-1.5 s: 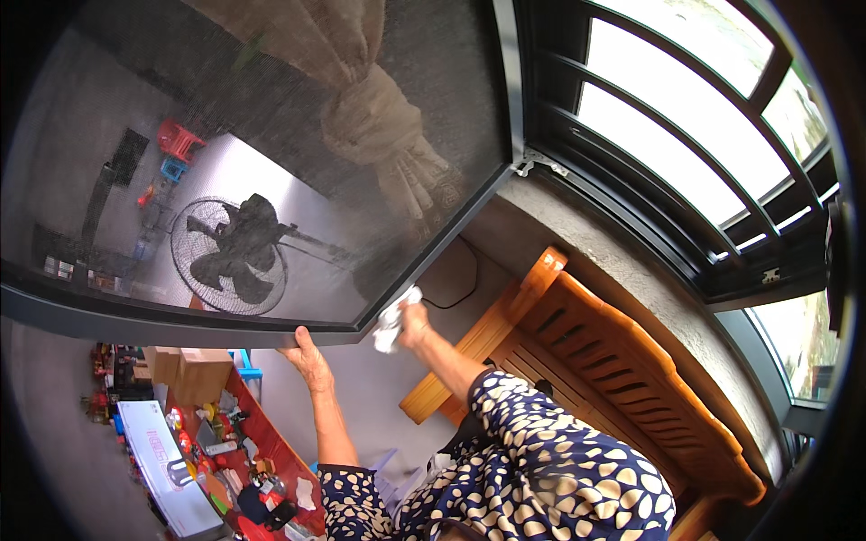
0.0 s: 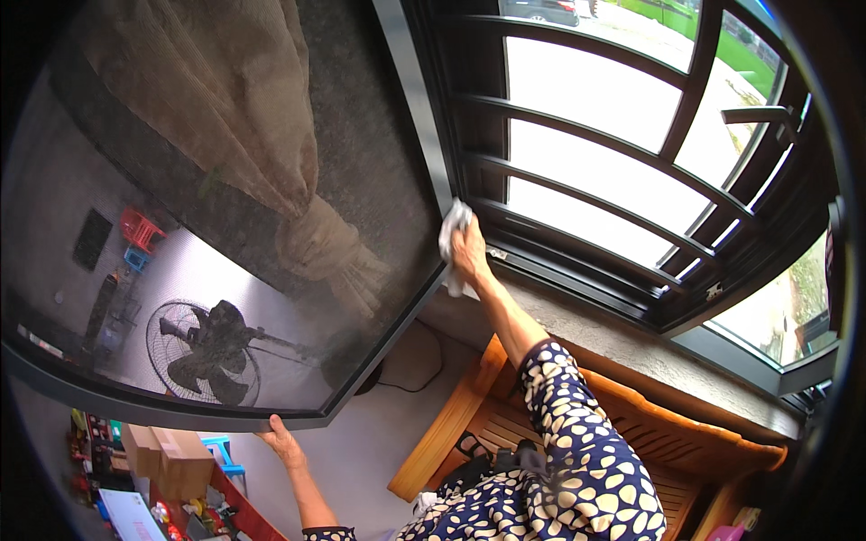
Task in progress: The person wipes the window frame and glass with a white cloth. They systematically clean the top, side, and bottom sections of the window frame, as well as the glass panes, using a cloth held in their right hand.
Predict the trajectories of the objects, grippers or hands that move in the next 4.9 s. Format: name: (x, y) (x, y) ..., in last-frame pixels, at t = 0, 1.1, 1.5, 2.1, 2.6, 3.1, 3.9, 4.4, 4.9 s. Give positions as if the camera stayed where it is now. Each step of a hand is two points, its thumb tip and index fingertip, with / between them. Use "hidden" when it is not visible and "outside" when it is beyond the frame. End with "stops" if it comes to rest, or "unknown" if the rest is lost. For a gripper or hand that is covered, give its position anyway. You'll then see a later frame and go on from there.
white cleaning cloth: (455, 237) (504, 199) (550, 219) (628, 275) (633, 268) (649, 283) (519, 252) (623, 293) (642, 291)
dark-framed hinged mesh window screen: (250, 216) (275, 237) (268, 254) (323, 234) stops
left hand: (272, 414)/(257, 410) (254, 362)/(234, 358) (266, 362)/(245, 376) (419, 449)/(420, 447) (460, 427)/(457, 424) (449, 437)/(446, 435) (432, 422)/(430, 421) (458, 415)/(456, 414) (465, 427)/(463, 426)
right hand: (458, 229)/(464, 206) (528, 205)/(508, 195) (566, 226)/(551, 219) (627, 276)/(619, 268) (634, 271)/(632, 266) (648, 295)/(648, 288) (523, 263)/(521, 249) (622, 309)/(625, 297) (638, 302)/(650, 288)

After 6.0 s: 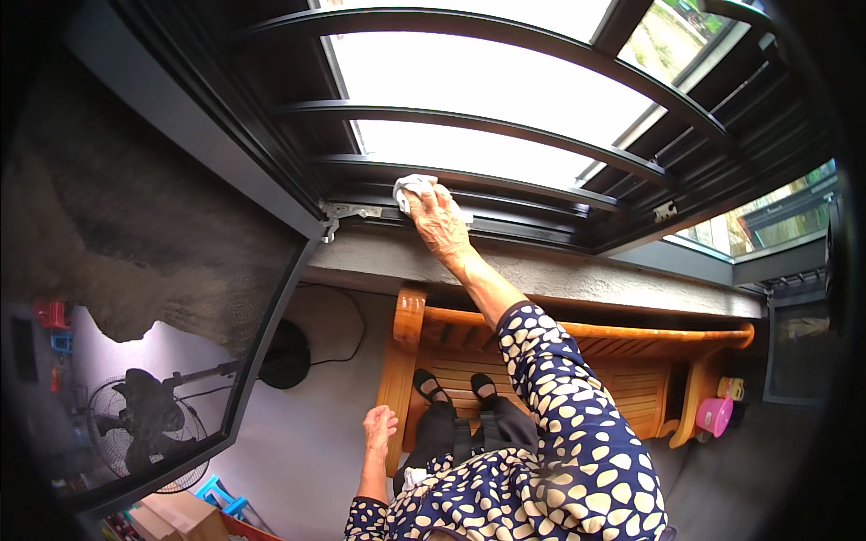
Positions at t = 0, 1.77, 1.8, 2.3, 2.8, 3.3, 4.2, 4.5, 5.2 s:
white cleaning cloth: (415, 192) (433, 223) (440, 223) (481, 219) (499, 296) (549, 307) (621, 332) (684, 217) (623, 236)
left hand: (387, 408)/(386, 406) (389, 407)/(388, 405) (389, 406)/(388, 404) (385, 405)/(385, 402) (408, 386)/(407, 384) (416, 387)/(414, 385) (488, 361)/(483, 357) (537, 335)/(531, 327) (655, 246)/(663, 214)
right hand: (419, 211)/(408, 189) (440, 234)/(429, 225) (448, 235)/(436, 226) (482, 236)/(475, 213) (496, 309)/(497, 294) (552, 313)/(553, 304) (624, 340)/(624, 338) (675, 224)/(693, 209) (623, 235)/(629, 220)

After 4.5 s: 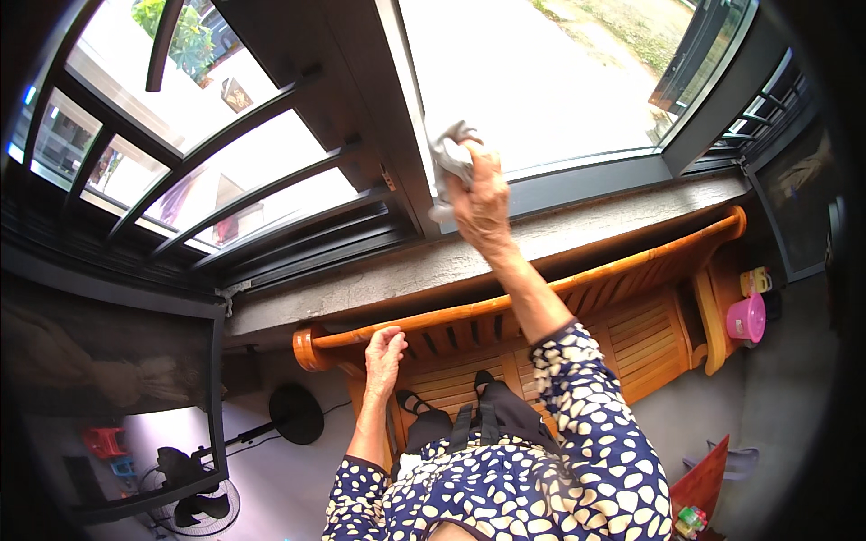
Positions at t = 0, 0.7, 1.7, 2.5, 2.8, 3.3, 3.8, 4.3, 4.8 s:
white cleaning cloth: (452, 158) (445, 207) (415, 37) outside outside (399, 20) outside (463, 4) (560, 102)
left hand: (400, 335)/(400, 329) (367, 225)/(337, 197) (422, 98)/(355, 53) unknown
right hand: (446, 172)/(459, 142) (441, 206)/(448, 187) (419, 93)/(405, 49) (392, 19)/outside (393, 46)/(371, 0) (409, 80)/(382, 35) outside (445, 48)/(439, 16) (541, 114)/(559, 98)

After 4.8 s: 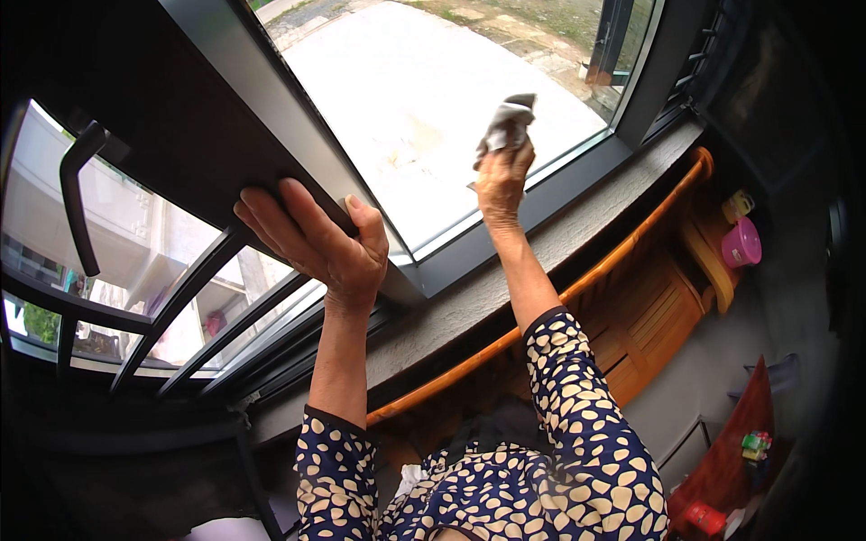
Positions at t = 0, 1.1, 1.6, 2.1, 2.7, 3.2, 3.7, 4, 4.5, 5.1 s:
white cleaning cloth: (507, 128) (534, 202) (564, 185) (430, 269) (559, 188) (607, 154) (601, 161) (616, 145) (617, 149) (603, 183)
left hand: (348, 206)/(282, 179) (322, 213)/(260, 194) (314, 216)/(250, 198) (322, 211)/(265, 188) (301, 226)/(242, 211) (284, 246)/(223, 241) unknown
right hand: (491, 147)/(505, 124) (531, 215)/(535, 202) (552, 206)/(562, 189) (437, 292)/(425, 276) (554, 213)/(558, 191) (604, 175)/(606, 155) (603, 171)/(600, 158) (617, 162)/(616, 145) (615, 156)/(617, 144) (606, 171)/(614, 174)

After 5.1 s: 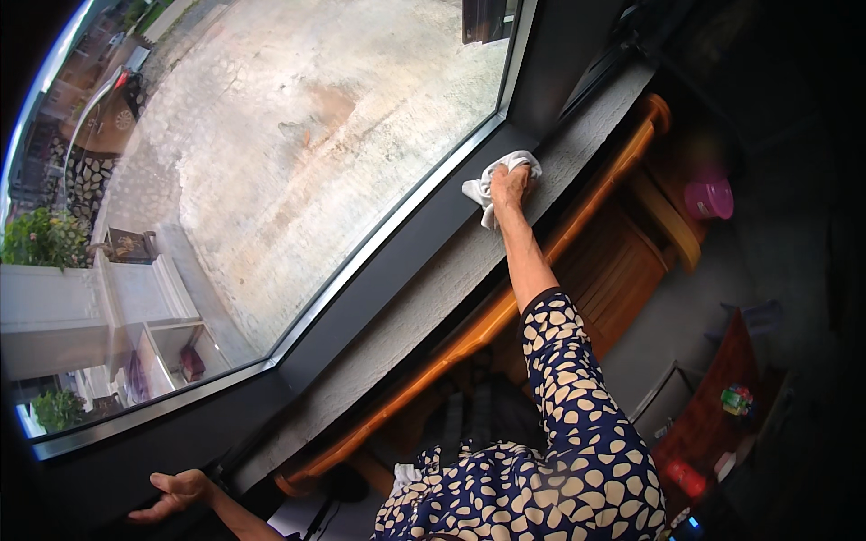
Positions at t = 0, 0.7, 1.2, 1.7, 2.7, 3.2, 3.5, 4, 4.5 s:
white cleaning cloth: (498, 181) (449, 269) (394, 320) (378, 296) (343, 316) (332, 316) (303, 354) (314, 375) (296, 352)
left hand: (147, 473)/(129, 511) (149, 472)/(128, 509) (152, 468)/(126, 505) (150, 461)/(123, 500) (153, 460)/(125, 500) (156, 464)/(125, 501) (156, 462)/(124, 498) stops
right hand: (499, 165)/(514, 163) (444, 256)/(445, 255) (388, 301)/(393, 304) (378, 306)/(376, 298) (356, 328)/(337, 311) (336, 339)/(327, 311) (314, 371)/(294, 358) (313, 379)/(305, 373) (307, 358)/(287, 353)

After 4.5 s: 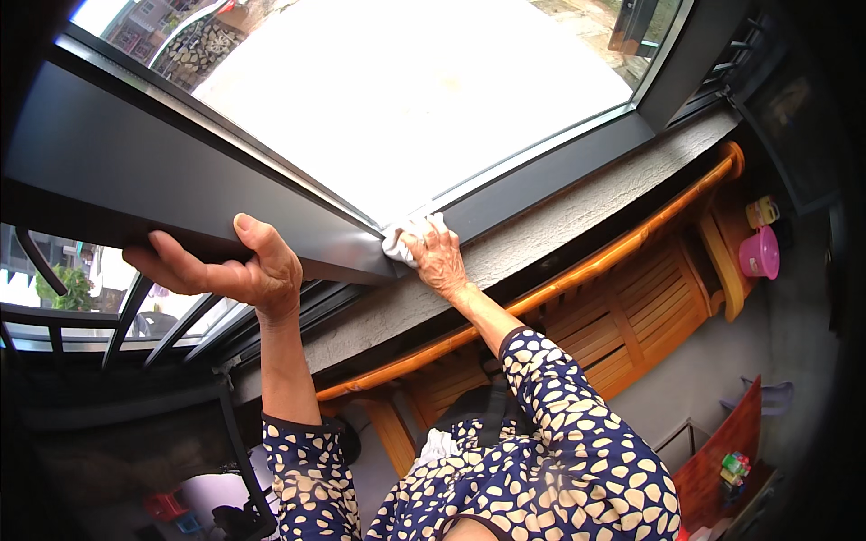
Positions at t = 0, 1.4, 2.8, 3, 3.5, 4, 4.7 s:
white cleaning cloth: (409, 238) (601, 151) (683, 15) (668, 49) (694, 21) hidden hidden
left hand: (239, 226)/(156, 227) (411, 199)/(382, 162) (575, 226)/(569, 167) unknown
right hand: (414, 251)/(402, 232) (601, 170)/(605, 147) (678, 27)/(687, 11) (663, 73)/(670, 39) (699, 13)/(701, 5) unknown

